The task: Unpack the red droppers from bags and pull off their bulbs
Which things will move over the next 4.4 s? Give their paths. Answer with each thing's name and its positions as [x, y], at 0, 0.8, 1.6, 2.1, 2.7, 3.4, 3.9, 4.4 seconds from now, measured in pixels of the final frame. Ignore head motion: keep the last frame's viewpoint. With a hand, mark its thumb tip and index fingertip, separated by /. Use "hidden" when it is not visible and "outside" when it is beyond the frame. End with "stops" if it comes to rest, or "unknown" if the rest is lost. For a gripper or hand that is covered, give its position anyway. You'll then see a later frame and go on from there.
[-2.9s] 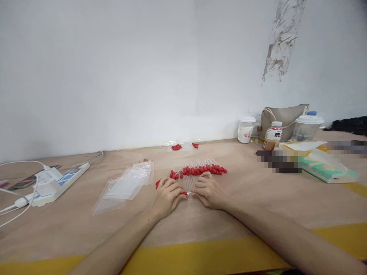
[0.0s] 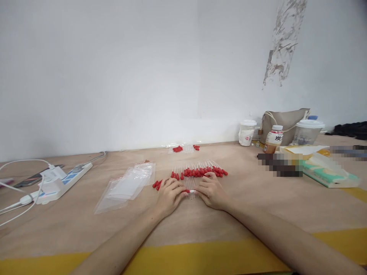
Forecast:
red dropper bulb: [186, 191] [155, 171] [154, 182] stops
clear glass dropper tube: [194, 191] [201, 177] [195, 188] hidden hidden hidden hidden hidden
red dropper bulb: [173, 175] [173, 175] [173, 175] [172, 176] [178, 181] [185, 188] [188, 192] [188, 194]
clear glass dropper tube: hidden hidden [174, 168] hidden hidden [194, 188] [195, 191] [195, 194]
left hand: [187, 193]/[188, 191] [153, 172]/[156, 171] [161, 179]/[158, 181] [174, 175]/[172, 177] [186, 166]/[184, 171] [181, 189]/[182, 188] [189, 192]/[191, 191] [187, 193]/[187, 197]
right hand: [196, 191]/[195, 193] [205, 177]/[202, 178] [196, 190]/[195, 186] [200, 180]/[199, 178] [206, 175]/[204, 173] [196, 194]/[191, 184] [198, 191]/[196, 192] [200, 192]/[200, 195]

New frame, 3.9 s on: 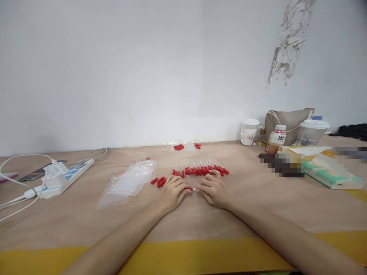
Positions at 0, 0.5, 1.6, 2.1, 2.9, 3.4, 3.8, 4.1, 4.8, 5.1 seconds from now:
red dropper bulb: [189, 189] [189, 192] [153, 176] [153, 178] [154, 182] [154, 182] [154, 182] [154, 182] hidden hidden
red dropper bulb: [173, 173] [173, 173] [173, 173] [173, 173] [181, 187] [188, 190] [188, 194] [189, 195] [154, 168] [152, 176]
clear glass dropper tube: hidden hidden [175, 165] [181, 172] [193, 188] [195, 190] [195, 194] [196, 195] [202, 179] [204, 179]
left hand: [191, 190]/[192, 189] [188, 191]/[188, 194] [157, 172]/[156, 175] [176, 171]/[170, 174] [182, 186]/[180, 186] [189, 192]/[189, 188] [189, 194]/[185, 195] [188, 193]/[186, 196] [152, 171]/[155, 169] [150, 175]/[149, 172]
right hand: [199, 189]/[197, 190] [201, 190]/[201, 193] [197, 188]/[198, 184] [196, 195]/[197, 177] [201, 189]/[200, 172] [198, 191]/[196, 192] [200, 192]/[199, 195] [201, 192]/[200, 195] [209, 179]/[207, 183] [209, 179]/[207, 180]

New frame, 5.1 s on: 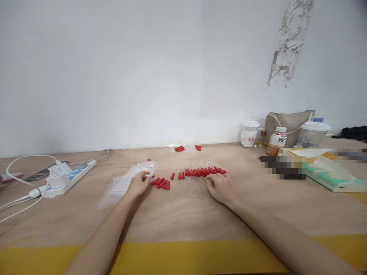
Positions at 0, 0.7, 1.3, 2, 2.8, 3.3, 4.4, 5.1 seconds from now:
red dropper bulb: [172, 176] [172, 176] [170, 174] [187, 189] [189, 193] [153, 166] [152, 179] hidden
clear glass dropper tube: [175, 169] [175, 169] [173, 166] [195, 189] [196, 193] [210, 174] hidden hidden
left hand: [151, 176]/[150, 173] [162, 174]/[159, 175] [172, 171]/[167, 176] [188, 191]/[186, 189] [184, 192]/[186, 197] [152, 168]/[155, 167] [180, 177]/[177, 176] [171, 181]/[173, 181]
right hand: [209, 180]/[207, 181] [208, 176]/[206, 180] [209, 177]/[205, 175] [198, 191]/[194, 189] [202, 193]/[201, 196] [214, 176]/[212, 182] [203, 186]/[202, 180] [208, 180]/[207, 169]

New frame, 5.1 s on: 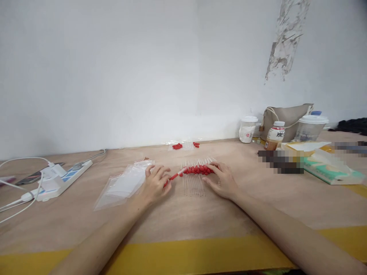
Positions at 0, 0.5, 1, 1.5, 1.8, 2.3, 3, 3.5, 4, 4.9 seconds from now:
red dropper bulb: [173, 177] [185, 189] [187, 193] [158, 168] [148, 170] [149, 179] hidden hidden hidden hidden
clear glass dropper tube: [182, 171] [194, 189] [194, 193] [205, 174] [206, 177] [203, 186] hidden hidden hidden hidden
red dropper bulb: [181, 174] [181, 174] [181, 174] [181, 174] [181, 174] [181, 174] [181, 174] [177, 183] [186, 189] [188, 194]
clear glass dropper tube: hidden hidden hidden [181, 166] [181, 166] [181, 166] [186, 173] [189, 179] [195, 189] [195, 194]
left hand: [168, 180]/[171, 180] [181, 190]/[182, 188] [185, 192]/[185, 194] [155, 172]/[159, 168] [148, 172]/[148, 167] [150, 173]/[150, 175] [184, 175]/[177, 176] [173, 185]/[174, 184] [184, 192]/[185, 188] [178, 194]/[184, 196]
right hand: [206, 178]/[205, 166] [198, 190]/[194, 188] [198, 192]/[197, 195] [210, 175]/[207, 176] [210, 179]/[208, 180] [202, 187]/[202, 183] [211, 172]/[205, 172] [205, 185]/[200, 171] [197, 191]/[193, 188] [203, 189]/[201, 192]

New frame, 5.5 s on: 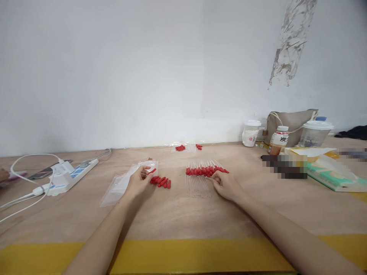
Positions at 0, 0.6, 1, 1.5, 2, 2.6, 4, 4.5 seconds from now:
clear glass dropper tube: [210, 178] [207, 186] hidden hidden hidden hidden hidden hidden
red dropper bulb: [188, 172] [188, 172] [188, 172] [188, 172] [187, 187] [191, 191] [159, 173] [156, 176]
clear glass dropper tube: hidden hidden hidden hidden [197, 183] [197, 192] [209, 186] [207, 188]
left hand: [153, 173]/[152, 169] [155, 174]/[154, 174] [178, 173]/[175, 174] [189, 167]/[184, 173] [185, 187]/[184, 187] [192, 193]/[191, 192] [160, 175]/[158, 174] [161, 171]/[160, 172]
right hand: [216, 180]/[212, 179] [208, 184]/[206, 185] [214, 177]/[209, 175] [217, 175]/[212, 172] [206, 187]/[201, 173] [201, 192]/[198, 193] [212, 183]/[209, 184] [206, 190]/[206, 181]

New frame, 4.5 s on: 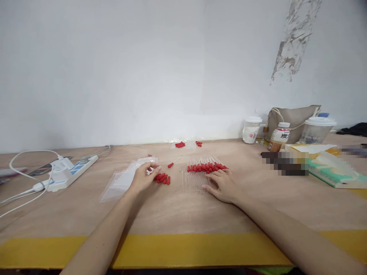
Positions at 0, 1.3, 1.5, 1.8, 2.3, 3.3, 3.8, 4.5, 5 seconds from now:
red dropper bulb: [170, 165] [181, 187] [185, 186] [188, 188] [189, 191] [158, 168] [154, 173] hidden hidden
clear glass dropper tube: [177, 160] [193, 185] [194, 185] [194, 188] [196, 190] [211, 178] [208, 183] hidden hidden
left hand: [160, 168]/[159, 168] [185, 186]/[182, 187] [187, 187]/[185, 186] [190, 190]/[189, 186] [190, 191]/[184, 192] [159, 171]/[158, 169] [158, 170]/[159, 172] [189, 168]/[186, 169] [193, 163]/[190, 167]
right hand: [205, 186]/[205, 178] [201, 185]/[197, 180] [199, 187]/[195, 183] [198, 188]/[196, 188] [201, 190]/[200, 192] [216, 178]/[214, 180] [210, 183]/[208, 180] [214, 172]/[212, 177] [217, 169]/[214, 172]

